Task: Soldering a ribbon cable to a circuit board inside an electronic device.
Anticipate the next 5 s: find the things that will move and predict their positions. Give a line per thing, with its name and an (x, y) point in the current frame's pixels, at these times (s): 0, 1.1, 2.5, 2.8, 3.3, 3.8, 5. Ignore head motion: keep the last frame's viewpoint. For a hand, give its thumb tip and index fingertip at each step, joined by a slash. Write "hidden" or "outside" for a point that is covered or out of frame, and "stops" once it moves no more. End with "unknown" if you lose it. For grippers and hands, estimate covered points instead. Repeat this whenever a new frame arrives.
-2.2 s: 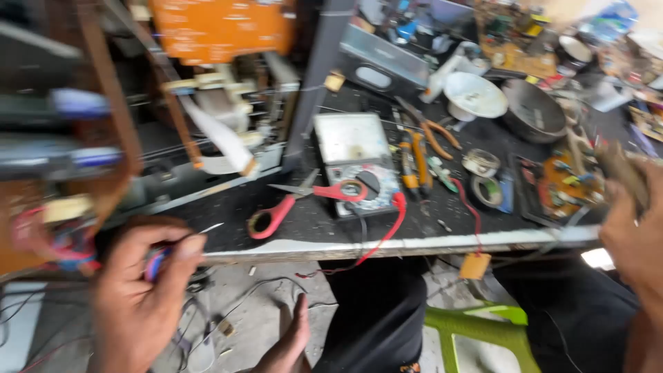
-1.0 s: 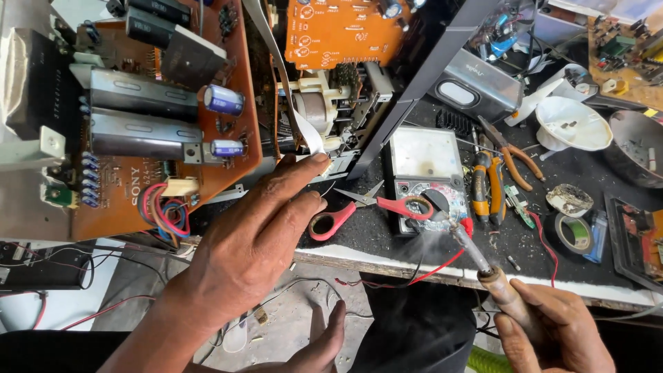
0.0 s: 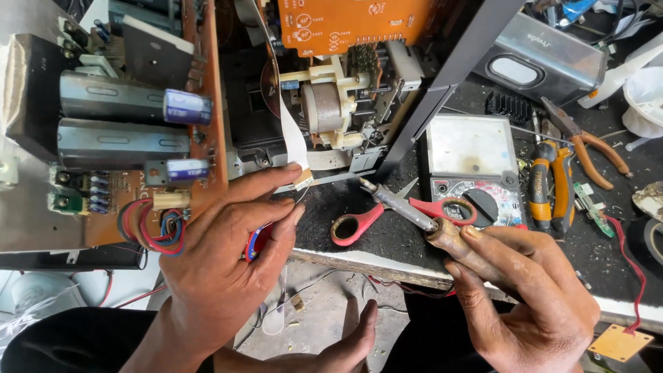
wooden-handled soldering iron: (445, 235) (426, 202) (416, 194) stops
right hand: (454, 256)/(476, 235) (445, 225)/(454, 198) (441, 209)/(443, 184) (439, 207)/(442, 186) (435, 206)/(437, 183) (433, 204)/(435, 182) (437, 207)/(441, 186)

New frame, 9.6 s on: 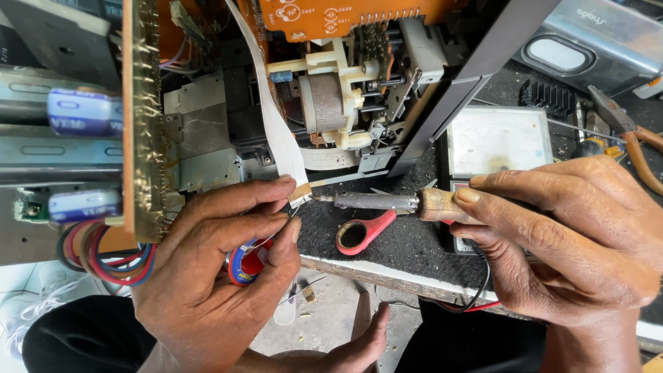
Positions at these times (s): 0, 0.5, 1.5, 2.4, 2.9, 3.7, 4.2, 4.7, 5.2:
wooden-handled soldering iron: (434, 204) (434, 204) (435, 204) (447, 173) (445, 184) (428, 181) stops
left hand: (299, 218)/(283, 218) (298, 215)/(282, 219) (302, 212)/(290, 219) (293, 223)/(280, 225) (292, 218)/(270, 222) stops
right hand: (464, 224)/(468, 197) (464, 224)/(467, 198) (466, 224)/(469, 198) (492, 199)/(483, 150) (480, 201)/(478, 170) (470, 195)/(462, 168) (465, 199)/(456, 168) stops

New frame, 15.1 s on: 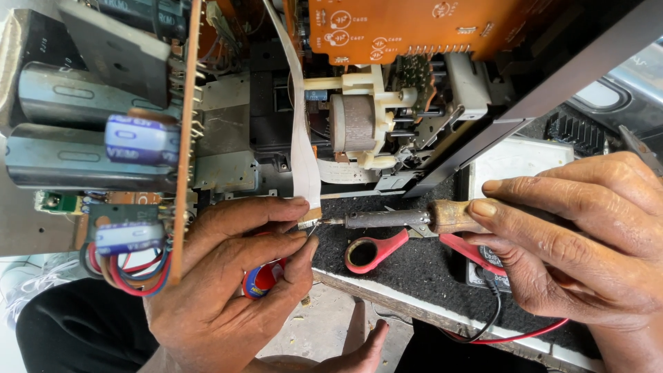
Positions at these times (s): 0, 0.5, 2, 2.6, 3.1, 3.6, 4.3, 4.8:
wooden-handled soldering iron: (444, 217) (451, 216) (467, 214) (463, 215) (455, 215) (450, 217) (436, 222) (434, 223)
left hand: (317, 235)/(296, 238) (318, 239)/(298, 238) (311, 244)/(297, 245) (321, 245)/(303, 245) (322, 239)/(304, 242) (320, 244)/(303, 244) (316, 246)/(302, 254) (315, 242)/(303, 254)
right hand: (504, 230)/(479, 206) (492, 233)/(484, 203) (510, 236)/(503, 202) (516, 235)/(501, 202) (500, 228)/(488, 204) (493, 231)/(481, 203) (468, 234)/(462, 207) (467, 236)/(458, 207)

